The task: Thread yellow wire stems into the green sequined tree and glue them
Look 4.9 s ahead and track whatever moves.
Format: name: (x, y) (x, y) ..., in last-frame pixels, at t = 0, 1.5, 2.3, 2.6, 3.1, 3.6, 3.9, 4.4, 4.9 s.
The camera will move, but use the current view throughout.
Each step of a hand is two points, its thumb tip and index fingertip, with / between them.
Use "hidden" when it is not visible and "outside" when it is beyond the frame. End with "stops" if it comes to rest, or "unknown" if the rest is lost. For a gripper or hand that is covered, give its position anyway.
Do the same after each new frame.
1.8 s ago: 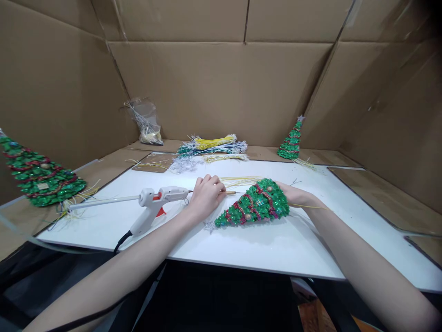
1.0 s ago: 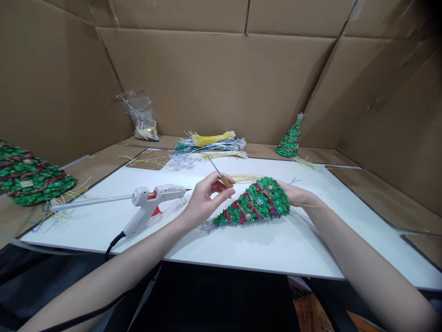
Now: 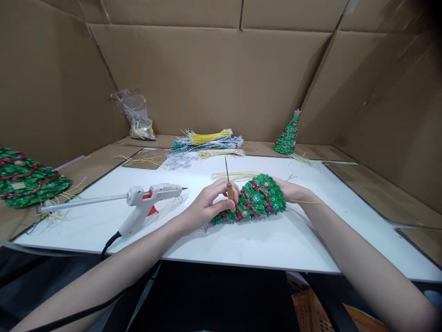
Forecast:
awl with wooden handle: (229, 184) (208, 217) (222, 189) (225, 184) (234, 185) (237, 185) (236, 185) (238, 185) (232, 182)
left hand: (238, 201)/(237, 207) (229, 212)/(224, 214) (235, 204)/(234, 208) (235, 200)/(235, 208) (237, 199)/(237, 209) (239, 199)/(240, 208) (240, 199)/(240, 210) (241, 203)/(244, 202) (240, 200)/(240, 200)
right hand: (261, 200)/(247, 189) (262, 201)/(250, 194) (262, 201)/(253, 197) (261, 201)/(249, 193) (261, 202)/(253, 199) stops

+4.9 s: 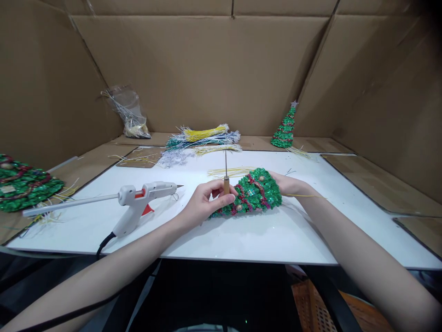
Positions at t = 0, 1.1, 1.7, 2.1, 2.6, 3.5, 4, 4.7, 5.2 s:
awl with wooden handle: (227, 178) (228, 183) (225, 185) (210, 176) (217, 194) (217, 197) stops
left hand: (236, 196)/(235, 196) (236, 199)/(232, 204) (234, 199)/(231, 205) (223, 187)/(225, 195) (222, 192)/(221, 198) (223, 197)/(216, 203) (221, 196)/(220, 201) (223, 197)/(230, 195) (222, 195)/(230, 195)

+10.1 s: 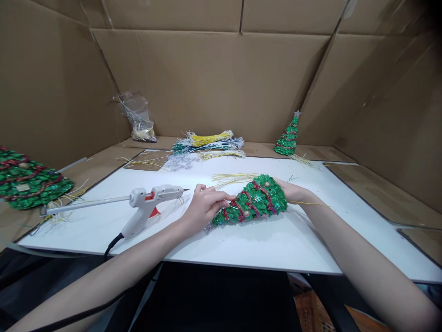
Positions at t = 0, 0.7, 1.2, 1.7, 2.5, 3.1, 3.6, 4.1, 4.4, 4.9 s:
awl with wooden handle: (226, 201) (225, 200) (235, 179) (229, 185) (228, 189) hidden hidden hidden hidden hidden
left hand: (228, 201)/(235, 201) (226, 199)/(234, 202) (236, 180)/(240, 183) (232, 184)/(236, 183) (229, 189)/(229, 192) (232, 185)/(232, 187) (231, 185)/(231, 189) (231, 185)/(232, 191) (234, 184)/(237, 181) (226, 180)/(234, 180)

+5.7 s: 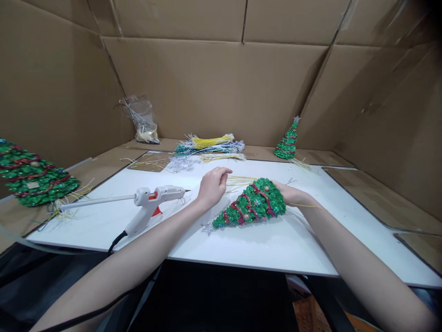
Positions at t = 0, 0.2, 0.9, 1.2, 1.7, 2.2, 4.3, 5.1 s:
yellow and white wire stem: (238, 181) (238, 179) (237, 172) (238, 165) (242, 155) (233, 145) (232, 181) (232, 181)
left hand: (225, 175)/(233, 175) (229, 175)/(235, 172) (227, 172)/(234, 164) (230, 165)/(236, 169) (225, 162)/(226, 171) (224, 163)/(223, 168) (222, 156)/(235, 175) (222, 156)/(235, 175)
right hand: (262, 203)/(247, 195) (261, 203)/(246, 195) (262, 203)/(250, 198) (261, 203)/(248, 196) (262, 203)/(249, 195) (262, 203)/(248, 197) (285, 208)/(278, 205) (280, 199)/(278, 203)

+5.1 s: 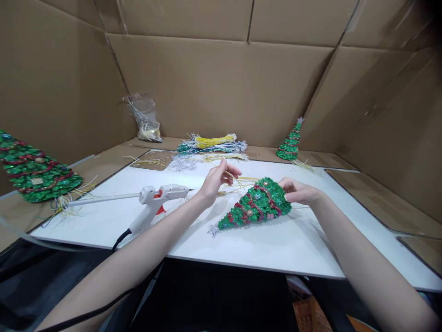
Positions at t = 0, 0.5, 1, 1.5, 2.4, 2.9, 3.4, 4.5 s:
right hand: (285, 201)/(281, 204) (288, 205)/(281, 203) (284, 209)/(283, 208) (284, 194)/(283, 201) (291, 215)/(279, 209) (286, 191)/(287, 200) (281, 179)/(287, 192) (282, 188)/(290, 198)

